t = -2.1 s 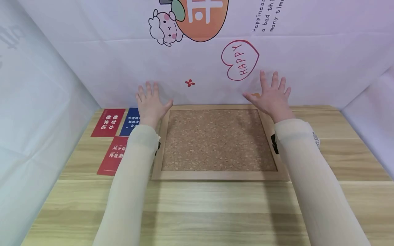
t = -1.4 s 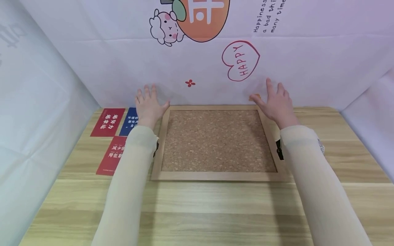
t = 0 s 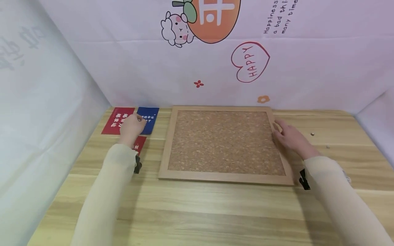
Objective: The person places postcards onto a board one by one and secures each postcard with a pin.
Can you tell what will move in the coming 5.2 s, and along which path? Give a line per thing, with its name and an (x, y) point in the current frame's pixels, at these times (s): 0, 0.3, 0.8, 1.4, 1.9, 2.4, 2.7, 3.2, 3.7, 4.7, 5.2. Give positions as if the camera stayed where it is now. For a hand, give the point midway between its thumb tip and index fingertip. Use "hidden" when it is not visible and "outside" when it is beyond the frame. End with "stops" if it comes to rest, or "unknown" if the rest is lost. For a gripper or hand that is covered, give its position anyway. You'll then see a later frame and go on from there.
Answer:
red postcard with horizontal white text: (128, 153) (128, 153) (128, 153) (128, 152) (129, 150) (129, 148) (130, 147) (134, 144) (144, 137) (171, 132) (182, 134)
left hand: (146, 119) (138, 126) (130, 137) (133, 140) (131, 138) (130, 134) (128, 130) (129, 124) (139, 117) (164, 118) (175, 120)

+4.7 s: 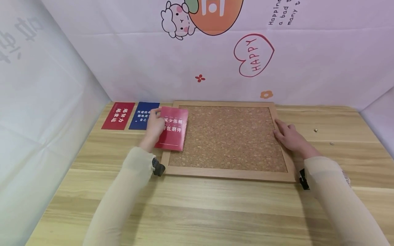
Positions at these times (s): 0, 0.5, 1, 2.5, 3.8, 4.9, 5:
red postcard with horizontal white text: (172, 128) (183, 130) (188, 132) stops
left hand: (165, 114) (176, 115) (181, 117) (188, 125) stops

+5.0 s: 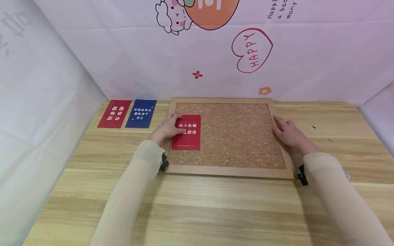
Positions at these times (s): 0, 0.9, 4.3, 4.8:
small metal pushpin: (330, 139) hidden (324, 136) (325, 132)
right hand: (278, 120) (293, 122) (331, 138) (334, 130)

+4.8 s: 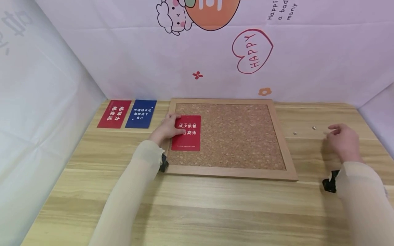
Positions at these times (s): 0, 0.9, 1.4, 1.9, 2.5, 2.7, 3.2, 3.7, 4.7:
small metal pushpin: (324, 133) (309, 120) (296, 111) (276, 99) (247, 99) (242, 101) (229, 109) (209, 113) (187, 118)
right hand: (334, 131) (312, 120) (299, 110) (279, 97) (252, 98) (246, 102) (233, 110) (213, 112) (191, 117)

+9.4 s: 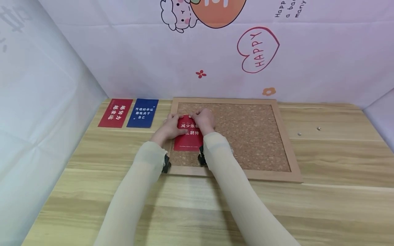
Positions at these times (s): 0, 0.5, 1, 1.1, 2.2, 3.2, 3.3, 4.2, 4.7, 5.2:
right hand: (195, 117) (196, 116) (195, 116) (195, 116) (196, 117) (197, 116) (197, 116) (198, 118) (200, 116) (211, 110)

